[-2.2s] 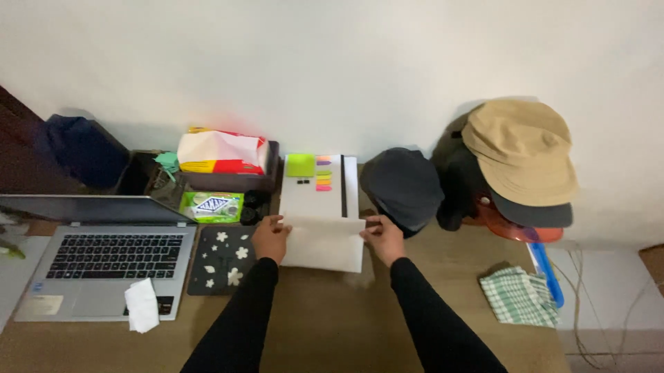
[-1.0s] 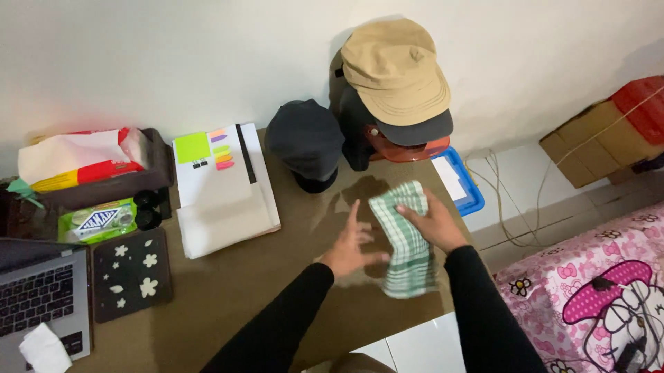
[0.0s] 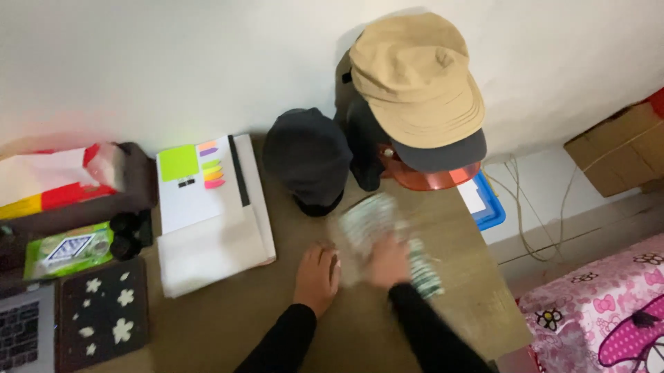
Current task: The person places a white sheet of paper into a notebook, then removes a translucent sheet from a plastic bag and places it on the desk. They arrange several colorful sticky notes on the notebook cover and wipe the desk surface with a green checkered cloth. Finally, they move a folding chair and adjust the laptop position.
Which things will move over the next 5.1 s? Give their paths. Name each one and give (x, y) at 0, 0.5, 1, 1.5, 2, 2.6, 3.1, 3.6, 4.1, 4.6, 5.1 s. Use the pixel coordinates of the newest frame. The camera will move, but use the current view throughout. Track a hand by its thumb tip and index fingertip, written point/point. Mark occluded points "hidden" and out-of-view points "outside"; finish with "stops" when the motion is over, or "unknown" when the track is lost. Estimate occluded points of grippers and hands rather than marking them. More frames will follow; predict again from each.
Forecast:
green checkered cloth: (389, 246) (422, 217) (432, 301) (299, 345) (301, 344) (362, 294) (332, 344) (203, 370) outside outside outside
left hand: (337, 263)/(337, 254) (350, 257)/(347, 246) (334, 272)/(332, 262) (244, 344)/(236, 322) (246, 340)/(239, 318) (242, 342)/(232, 325) (223, 369)/(214, 348) outside outside outside outside
right hand: (365, 259)/(372, 239) (387, 221)/(383, 196) (397, 308)/(409, 269) (260, 356)/(254, 329) (268, 357)/(262, 325) (336, 308)/(321, 280) (306, 365)/(286, 340) outside/(158, 343) outside outside outside

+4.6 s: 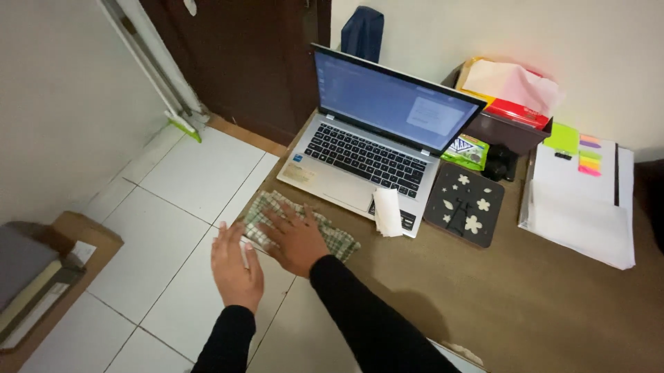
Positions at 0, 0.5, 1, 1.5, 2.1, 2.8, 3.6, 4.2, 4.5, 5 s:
green checkered cloth: (298, 229) (554, 323) (565, 313) (571, 314) stops
black folding chair: hidden hidden hidden hidden outside outside outside outside outside (391, 362)
left hand: (248, 244)/(244, 226) (504, 327)/(506, 304) (524, 333)/(524, 301) outside/(390, 358) outside outside outside outside outside outside
right hand: (264, 246)/(258, 223) (518, 343)/(509, 306) outside/(627, 345) outside outside outside outside outside outside outside

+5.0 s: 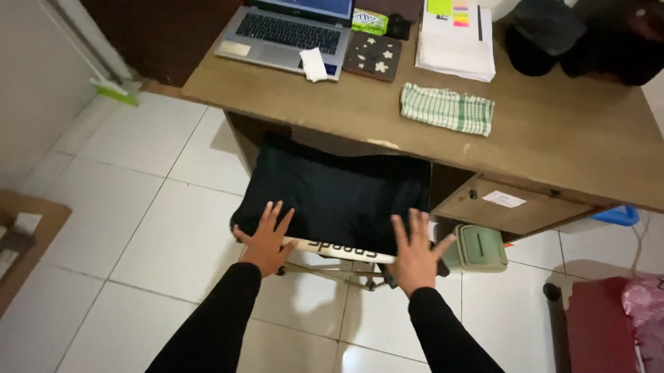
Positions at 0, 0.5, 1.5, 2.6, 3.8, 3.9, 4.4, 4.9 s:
green checkered cloth: (447, 109) (447, 109) (359, 101) (248, 76) (243, 69) stops
black folding chair: (337, 205) (347, 176) (330, 194) stops
small white tissue: (313, 64) (313, 64) (313, 64) (299, 44) (285, 28) (288, 39) (291, 31) (294, 23)
left hand: (295, 241)/(293, 212) (313, 170)/(309, 137) (256, 78)/(248, 66) (255, 68)/(255, 64) (210, 23)/(216, 11) (217, 26)/(225, 14) (275, 43)/(287, 29) (275, 45)/(286, 24)
right hand: (395, 267)/(395, 216) (413, 189)/(415, 151) (331, 95)/(334, 78) (281, 52)/(294, 39) (293, 52)/(281, 25) (299, 63)/(285, 34) (308, 61)/(305, 41) (311, 49)/(314, 28)

